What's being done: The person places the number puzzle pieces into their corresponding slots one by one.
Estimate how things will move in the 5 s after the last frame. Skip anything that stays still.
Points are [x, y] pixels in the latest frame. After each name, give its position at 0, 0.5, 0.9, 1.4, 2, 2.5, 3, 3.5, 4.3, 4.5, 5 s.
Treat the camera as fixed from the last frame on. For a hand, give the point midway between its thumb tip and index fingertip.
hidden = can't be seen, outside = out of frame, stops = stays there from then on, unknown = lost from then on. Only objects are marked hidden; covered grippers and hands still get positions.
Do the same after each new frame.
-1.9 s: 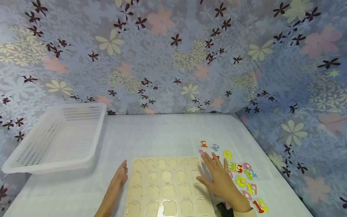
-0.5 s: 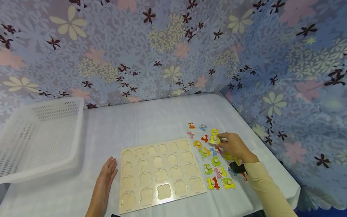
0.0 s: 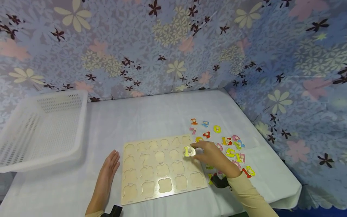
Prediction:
green number 13 puzzle piece: [189, 151] [176, 161] [158, 168] [145, 171] [145, 172] [145, 172] [146, 170] [160, 168] [162, 170] stops
right hand: [196, 150] [184, 160] [166, 167] [153, 170] [152, 171] [152, 171] [153, 170] [164, 168] [169, 170] [177, 169] [234, 147]

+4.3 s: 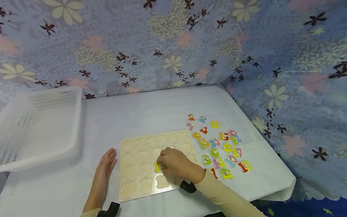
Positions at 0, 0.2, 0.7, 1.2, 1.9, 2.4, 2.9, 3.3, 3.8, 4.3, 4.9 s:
green and blue number 12 puzzle piece: [236, 140] [236, 140] [236, 140] [236, 140] [237, 141] [215, 145] [181, 157] [177, 158] [151, 164] [143, 168] [144, 168]
right hand: [167, 167] [174, 165] [230, 143] [241, 139] [241, 140] [220, 145] [187, 155] [182, 156] [158, 163] [151, 167] [155, 163]

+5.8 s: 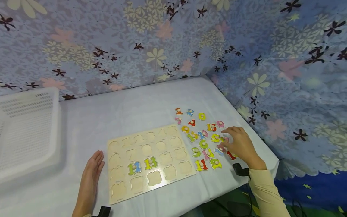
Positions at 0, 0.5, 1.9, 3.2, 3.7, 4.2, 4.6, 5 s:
yellow and pink number 17 puzzle piece: [224, 141] [225, 141] [155, 162] [134, 182] stops
right hand: [223, 138] [228, 140] [159, 161] [139, 180] [170, 156] [218, 143] [230, 152] [232, 155]

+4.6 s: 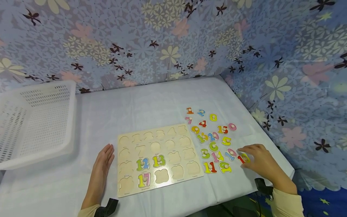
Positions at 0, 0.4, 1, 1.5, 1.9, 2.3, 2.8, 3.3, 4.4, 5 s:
red and yellow number 18 puzzle piece: [244, 159] [245, 160] [218, 153] [172, 171] [160, 176] stops
right hand: [242, 158] [244, 160] [218, 154] [174, 171] [162, 176] [162, 175] [162, 175] [164, 176] [233, 129] [228, 127]

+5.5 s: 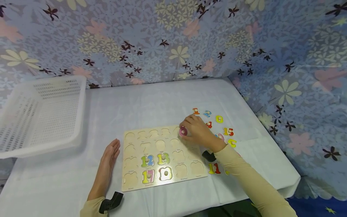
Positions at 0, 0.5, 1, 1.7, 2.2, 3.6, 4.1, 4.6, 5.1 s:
pink number 0 puzzle piece: [183, 132] [149, 138] [128, 138] stops
yellow and red number 15 puzzle piece: [229, 132] [229, 132] [229, 132] [229, 132] [229, 132] [229, 130] [203, 141] [193, 153] [193, 154]
right hand: [185, 131] [151, 137] [132, 139] [138, 138] [183, 137] [230, 131] [206, 141] [196, 152] [197, 155]

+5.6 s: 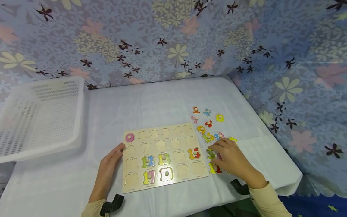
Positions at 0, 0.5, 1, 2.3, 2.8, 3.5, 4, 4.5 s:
blue and pink number 10 puzzle piece: [236, 155] [236, 155] [237, 155] [196, 141] [191, 141] stops
right hand: [213, 154] [241, 154] [239, 157] [200, 141] [193, 141] [216, 139] [234, 142] [234, 141]

